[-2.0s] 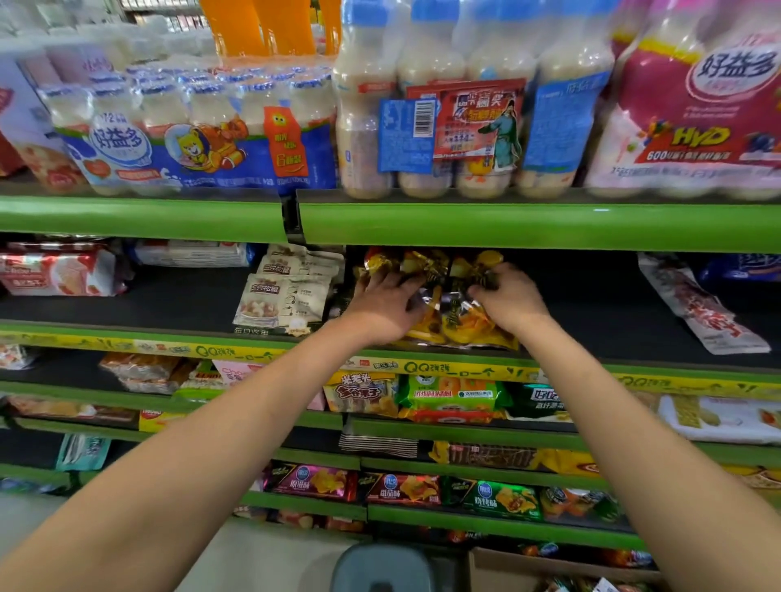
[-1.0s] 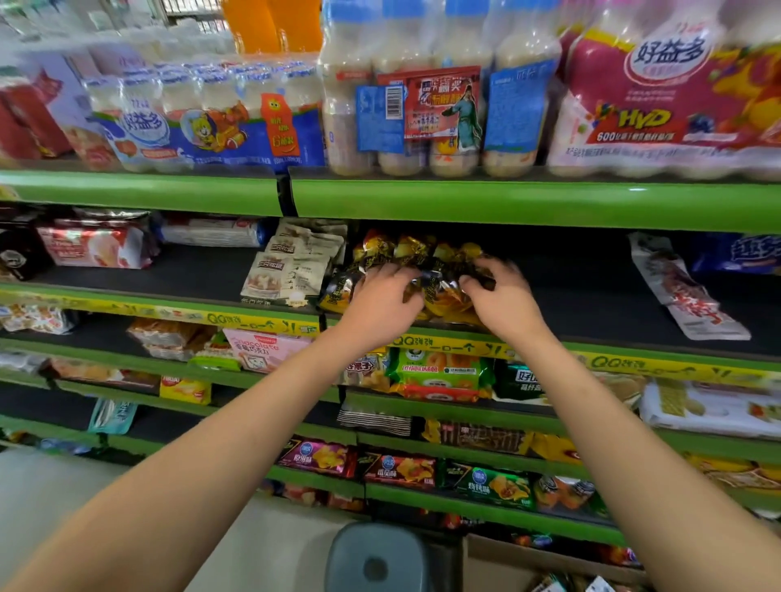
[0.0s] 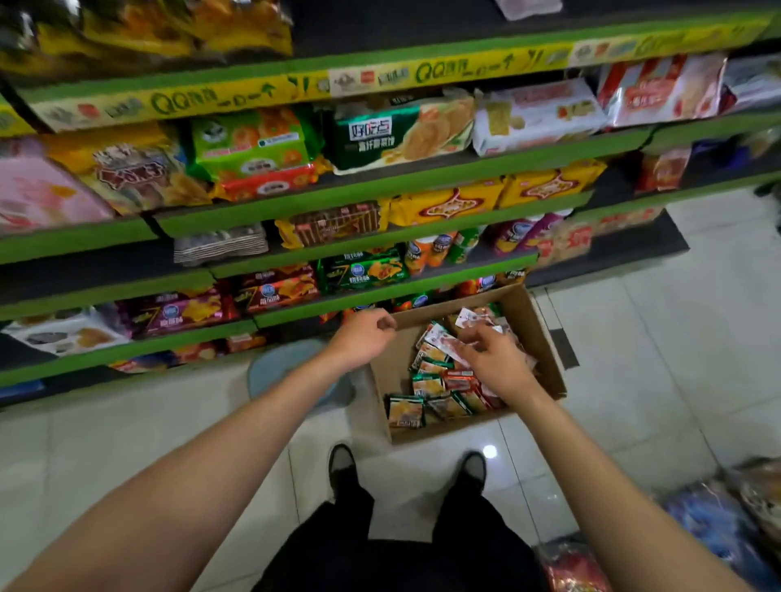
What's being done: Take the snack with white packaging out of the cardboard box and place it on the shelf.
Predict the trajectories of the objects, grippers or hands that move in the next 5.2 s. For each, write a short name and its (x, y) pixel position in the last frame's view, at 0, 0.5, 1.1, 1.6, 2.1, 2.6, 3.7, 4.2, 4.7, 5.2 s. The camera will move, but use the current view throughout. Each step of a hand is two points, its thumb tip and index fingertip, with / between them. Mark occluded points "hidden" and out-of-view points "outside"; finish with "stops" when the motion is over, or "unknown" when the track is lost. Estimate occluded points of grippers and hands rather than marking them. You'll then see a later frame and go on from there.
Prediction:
white and red snack pouch: hidden (500, 356) (500, 356) (491, 355) (480, 358) (482, 356) (509, 365) (525, 348) (594, 331) (663, 257)
left hand: (395, 331)/(400, 330) (504, 376)/(512, 377) (502, 365)/(495, 370) (503, 361)/(481, 357) (473, 345)/(478, 352) (471, 347)/(474, 348) (514, 355)/(499, 361) (537, 335)/(509, 338) (614, 316)/(586, 313) (688, 223)/(655, 222)
right hand: (456, 344)/(457, 337) (569, 382)/(570, 378) (528, 380)/(525, 380) (508, 366)/(510, 355) (498, 354)/(504, 346) (493, 374)/(499, 355) (505, 364)/(498, 365) (520, 345)/(510, 344) (588, 326)/(573, 321) (660, 240)/(639, 237)

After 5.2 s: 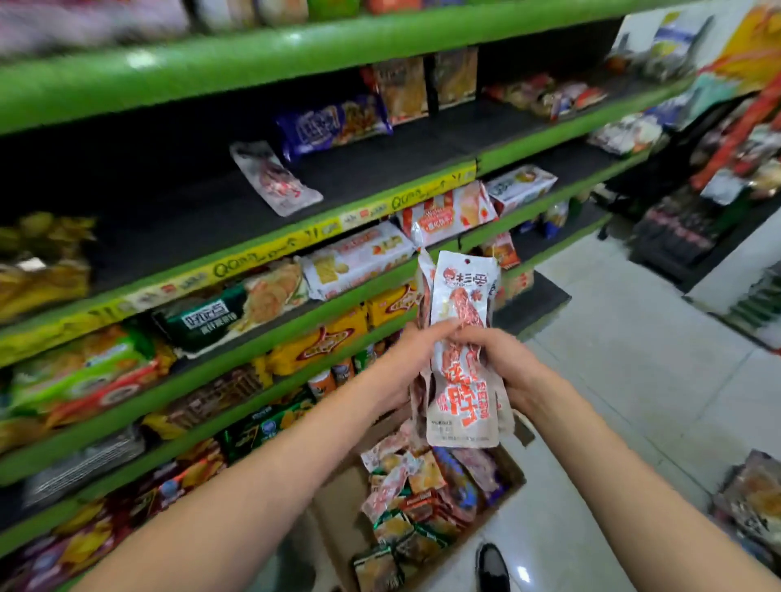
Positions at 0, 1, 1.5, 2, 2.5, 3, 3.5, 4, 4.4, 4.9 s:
white and red snack pouch: hidden (326, 256) (213, 238) (208, 226) (251, 227) (217, 205) (206, 192) (224, 187) (236, 203) (234, 201)
white and red snack pouch: (463, 350) (276, 275) (127, 257) (77, 258) (70, 262) (71, 263) (105, 252) (112, 245) (121, 247) (139, 246)
white and red snack pouch: hidden hidden hidden (158, 246) (146, 244) (149, 245) (172, 237) (180, 233) (187, 233) (201, 233)
left hand: (459, 322)/(450, 322) (284, 267)/(290, 272) (151, 254)/(153, 255) (109, 255)/(104, 261) (94, 254)/(102, 262) (92, 256)/(115, 258) (122, 246)/(135, 252) (125, 239)/(141, 244) (133, 239)/(150, 245) (155, 242)/(162, 245)
right hand: (448, 340)/(438, 341) (289, 264)/(279, 267) (143, 237)/(158, 251) (189, 219)/(184, 225) (248, 223)/(237, 213) (203, 182)/(207, 169) (213, 230)/(229, 237) (232, 215)/(235, 220) (245, 202)/(249, 194) (247, 202)/(252, 207)

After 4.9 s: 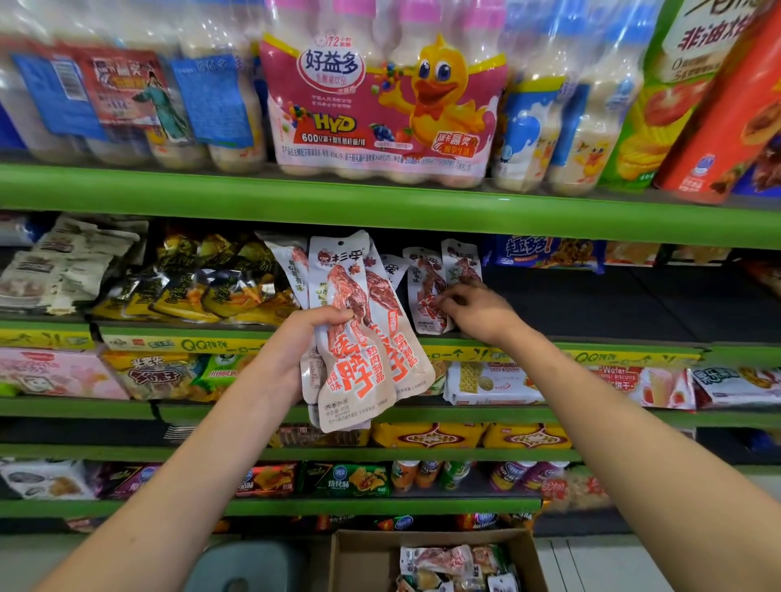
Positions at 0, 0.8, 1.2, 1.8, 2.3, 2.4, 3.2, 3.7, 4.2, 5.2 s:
white and red snack pouch: (348, 330) (365, 330) (424, 321) (416, 312) (401, 281) (399, 279) (394, 279) (354, 282) stops
white and red snack pouch: (393, 327) (410, 338) (332, 332) (321, 328) (320, 323) (319, 324) (326, 325) (321, 325) (335, 322) (382, 271)
white and red snack pouch: hidden hidden (357, 275) (349, 275) (349, 266) (348, 267) (354, 271) (347, 268) (308, 365) (246, 314)
white and red snack pouch: hidden hidden hidden hidden hidden hidden hidden hidden (272, 342) (207, 320)
left hand: (357, 321)/(359, 323) (371, 327)/(358, 301) (336, 326)/(322, 297) (327, 321)/(316, 298) (324, 310)/(317, 294) (322, 311)/(316, 293) (331, 316)/(323, 302) (327, 317)/(315, 290) (308, 294)/(309, 288) (238, 306)/(239, 293)
right hand: (436, 298)/(435, 299) (388, 322)/(394, 323) (428, 323)/(429, 321) (435, 326)/(421, 314) (413, 277)/(413, 261) (420, 276)/(416, 255) (386, 316)/(382, 295) (332, 304)/(347, 320) (347, 327)/(367, 331) (361, 284)/(374, 256)

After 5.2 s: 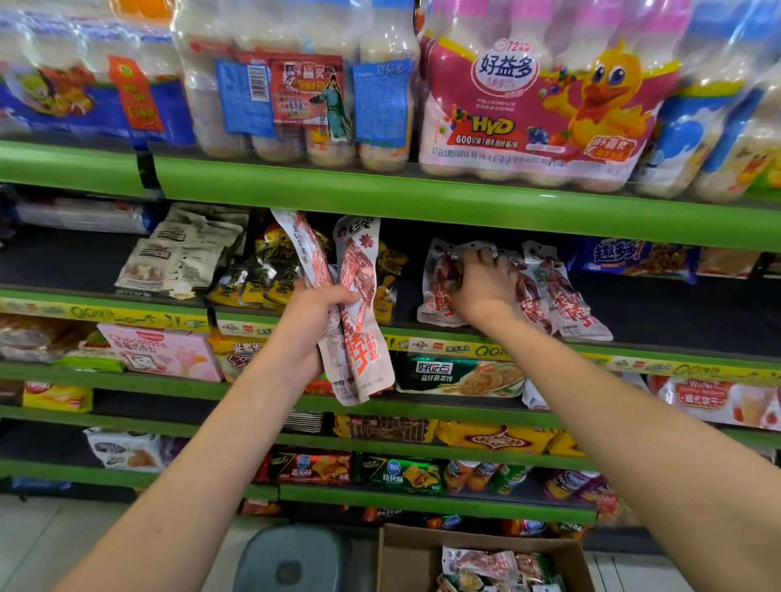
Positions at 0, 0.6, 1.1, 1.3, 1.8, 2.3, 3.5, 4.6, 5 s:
white and red snack pouch: (473, 271) (477, 267) (491, 286) stops
white and red snack pouch: (362, 308) (376, 312) (399, 319) (413, 313) (499, 293) (565, 299) (577, 297) stops
white and red snack pouch: (325, 311) (340, 311) (355, 315) (364, 317) (388, 333) (431, 333) (469, 317) (478, 323) (462, 322)
white and red snack pouch: hidden hidden hidden hidden (382, 265) (432, 264) (468, 336) (549, 326) (551, 328)
left hand: (359, 300)/(349, 287) (374, 303)/(370, 295) (388, 312)/(379, 299) (390, 311)/(398, 304) (410, 304)/(409, 306) (451, 303)/(454, 308) (494, 275)/(485, 288) (482, 309)/(456, 270) (510, 286)/(481, 294)
right hand: (453, 284)/(465, 256) (433, 295)/(444, 277) (400, 316)/(404, 325) (420, 303)/(423, 317) (510, 290)/(513, 287) (577, 288)/(579, 290) (533, 290)/(529, 286) (551, 375)/(527, 314) (553, 376)/(528, 316)

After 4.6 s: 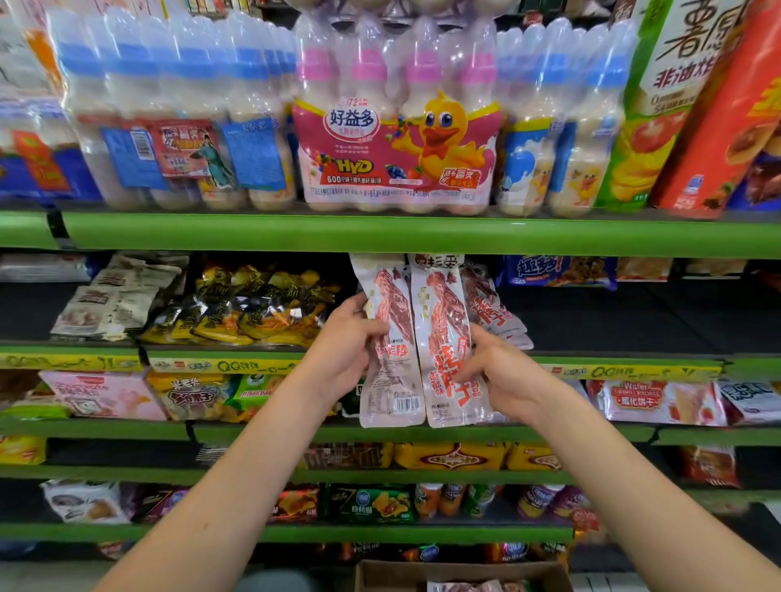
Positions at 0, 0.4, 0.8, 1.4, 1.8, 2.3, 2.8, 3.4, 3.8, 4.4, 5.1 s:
white and red snack pouch: (390, 342) (366, 341) (384, 350) (385, 351) (387, 350) (385, 330) (425, 305) (423, 317) (460, 308) stops
white and red snack pouch: (447, 339) (448, 341) (451, 343) (444, 343) (445, 343) (488, 318) (467, 306) (458, 300) (483, 307) stops
left hand: (389, 329)/(371, 294) (401, 305)/(388, 314) (391, 317)/(402, 317) (383, 318)/(392, 301) (385, 318)/(394, 300) (385, 292)/(379, 274) (415, 275)/(422, 267) (431, 300)/(430, 284) (458, 399)/(467, 395) outside outside
right hand: (455, 386)/(432, 330) (455, 387)/(434, 332) (458, 387)/(436, 331) (453, 387)/(431, 334) (444, 368)/(429, 340) (478, 324)/(490, 303) (447, 287)/(453, 287) (451, 305)/(455, 294) (506, 393)/(502, 378) outside outside

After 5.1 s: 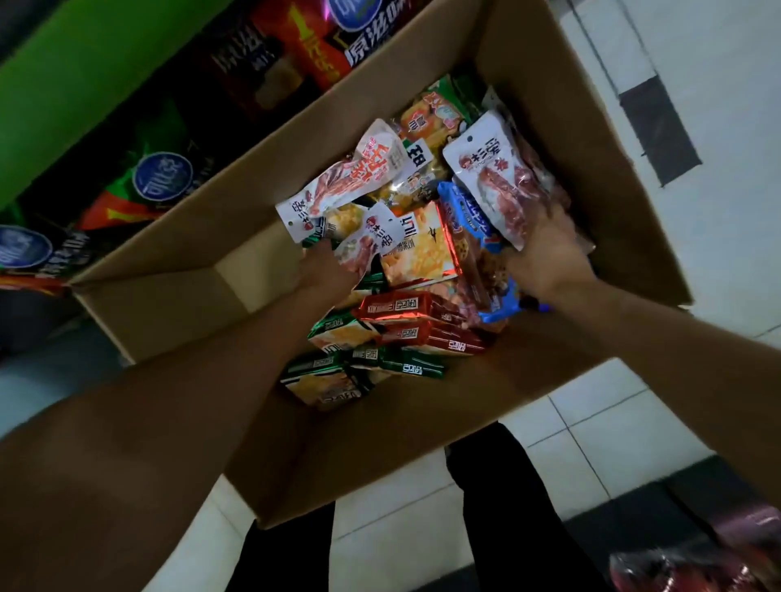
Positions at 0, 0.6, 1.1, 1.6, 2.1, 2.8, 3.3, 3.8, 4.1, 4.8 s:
bunch of white and red snack pouches: (356, 214) (364, 176) (408, 209) (442, 230) (473, 237) (548, 242) hidden hidden hidden hidden
white and red snack pouch: (512, 177) (506, 194) (509, 205) (504, 198) (527, 197) outside hidden hidden hidden hidden
left hand: (365, 263)/(337, 257) (363, 193)/(342, 174) (431, 205)/(427, 191) (463, 216)/(470, 214) (479, 221)/(482, 211) (533, 245)/(551, 183) unknown
right hand: (499, 247)/(529, 199) (494, 219)/(538, 176) (483, 233)/(520, 189) (486, 209)/(510, 194) (508, 229)/(509, 212) (627, 267)/(630, 186) unknown

